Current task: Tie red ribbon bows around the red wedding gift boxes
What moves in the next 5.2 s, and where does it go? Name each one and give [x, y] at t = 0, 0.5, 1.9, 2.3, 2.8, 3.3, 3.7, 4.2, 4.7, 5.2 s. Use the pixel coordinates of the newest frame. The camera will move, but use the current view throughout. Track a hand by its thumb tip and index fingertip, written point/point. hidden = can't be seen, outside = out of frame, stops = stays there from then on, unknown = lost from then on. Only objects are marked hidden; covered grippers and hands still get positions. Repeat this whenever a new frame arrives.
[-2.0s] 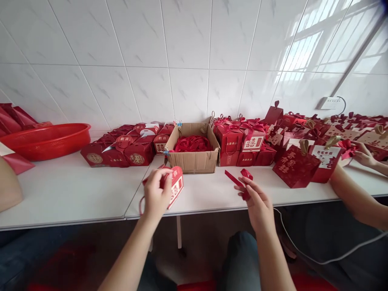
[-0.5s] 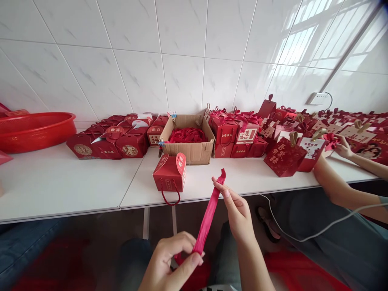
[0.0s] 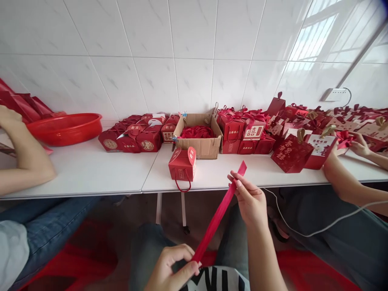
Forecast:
red satin ribbon: [217, 218] [231, 226] [220, 167] [212, 164] [207, 167] [196, 162] [194, 144] [194, 148] [196, 163] [198, 163]
left hand: [200, 257]/[198, 275] [212, 274]/outside [169, 164]/[172, 163] [184, 151]/[186, 149] [184, 152]/[187, 151] [190, 138]/[189, 145] [177, 128]/[179, 134] [175, 154]/[174, 153] [172, 152]/[168, 151] [175, 152]/[169, 151]
right hand: [238, 179]/[236, 173] [253, 176]/[256, 174] [213, 137]/[221, 136] [202, 149]/[210, 145] [197, 150]/[205, 145] [195, 145]/[194, 142] [203, 124]/[203, 129] [204, 119]/[205, 126] [182, 151]/[182, 156] [182, 152]/[182, 157]

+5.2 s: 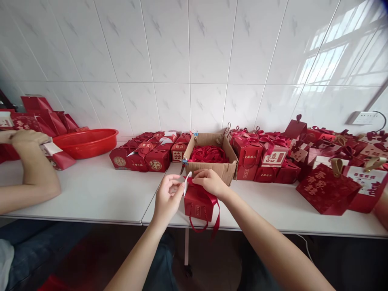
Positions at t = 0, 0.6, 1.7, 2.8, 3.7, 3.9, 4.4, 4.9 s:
red satin ribbon: [211, 196] [208, 189] [215, 185] [207, 190] [199, 188] [198, 188] [203, 183] [201, 182]
left hand: [186, 182]/[179, 179] [178, 179]/[175, 186] [193, 183]/[186, 193] [188, 188]/[180, 199] [183, 210]/[187, 214] [190, 211]/[195, 213] [170, 176]/[170, 178] [172, 153]/[168, 155]
right hand: [193, 181]/[194, 187] [205, 174]/[202, 174] [226, 189]/[231, 202] [214, 194]/[219, 204] [233, 190]/[232, 202] [224, 194]/[219, 205] [236, 174]/[232, 174] [233, 154]/[231, 158]

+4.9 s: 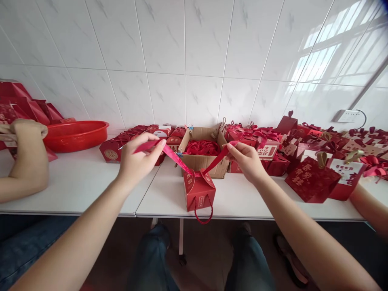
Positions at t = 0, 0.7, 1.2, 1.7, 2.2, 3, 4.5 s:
red satin ribbon: [196, 173] [206, 148] [211, 151] [206, 143] [205, 142] [202, 147] [200, 165]
left hand: [167, 144]/[163, 147] [207, 120]/[201, 130] [198, 115]/[192, 117] [213, 121]/[205, 121] [208, 129]/[195, 118] [199, 137]/[199, 141] [157, 157]/[154, 156]
right hand: [227, 145]/[225, 150] [203, 123]/[206, 129] [212, 123]/[211, 125] [203, 126]/[205, 124] [203, 116]/[207, 129] [204, 137]/[208, 149] [244, 160]/[249, 172]

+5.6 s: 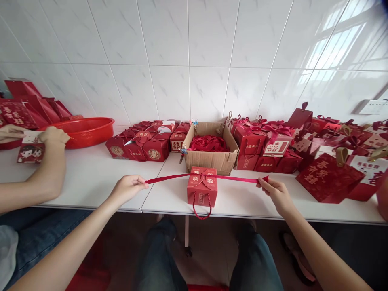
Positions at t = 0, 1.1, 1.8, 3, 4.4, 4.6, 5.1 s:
red satin ribbon: [202, 176] [202, 176] [203, 176] [203, 176] [205, 173] [205, 173] [199, 168]
left hand: [150, 185]/[146, 187] [200, 186]/[202, 177] [201, 177]/[198, 168] [195, 172]/[185, 180] [197, 163]/[190, 167] [197, 172]/[191, 181] [199, 172]/[196, 173]
right hand: [258, 178]/[257, 187] [199, 194]/[204, 176] [204, 183]/[208, 170] [221, 177]/[224, 186] [204, 168]/[207, 172] [204, 168]/[207, 173] [203, 172]/[200, 173]

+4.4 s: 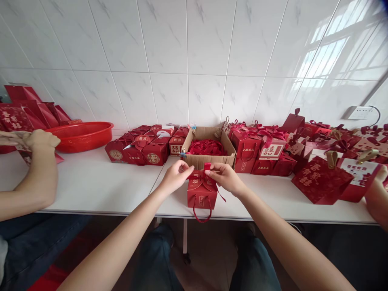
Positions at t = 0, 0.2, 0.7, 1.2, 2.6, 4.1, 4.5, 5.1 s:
red gift box with cord handle: [202, 191] [202, 191] [202, 191] [205, 192] [202, 197] stops
red satin ribbon: [204, 175] [204, 176] [199, 171] [200, 170] [204, 177] [208, 181] [208, 184] [205, 188]
left hand: [196, 166]/[190, 170] [197, 175]/[190, 183] [199, 175]/[196, 176] [209, 163]/[211, 158] [203, 177]/[202, 177] [202, 180]/[204, 180] [204, 180]/[205, 180] [196, 177]/[199, 179]
right hand: [204, 171]/[207, 175] [204, 171]/[207, 176] [202, 175]/[199, 176] [201, 174]/[203, 182] [207, 175]/[205, 179] [214, 181]/[211, 182] [207, 173]/[208, 169] [214, 181]/[201, 187]

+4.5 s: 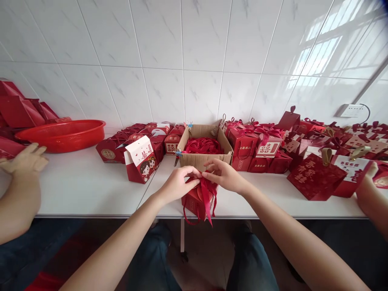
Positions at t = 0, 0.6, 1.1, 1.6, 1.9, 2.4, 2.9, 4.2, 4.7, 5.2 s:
left hand: [200, 180]/[201, 180] [192, 178]/[195, 179] [192, 180]/[194, 182] [196, 178]/[191, 178] [198, 182]/[192, 184] [202, 179]/[191, 183] [206, 177]/[200, 181] [210, 181]/[204, 183] [210, 180]/[204, 186] [210, 184]/[198, 188]
right hand: [204, 173]/[205, 168] [210, 181]/[197, 187] [211, 181]/[198, 188] [211, 183]/[198, 191] [212, 182]/[199, 190] [213, 184]/[198, 191] [210, 179]/[212, 177] [214, 169]/[218, 168] [213, 169]/[222, 179] [215, 171]/[223, 179]

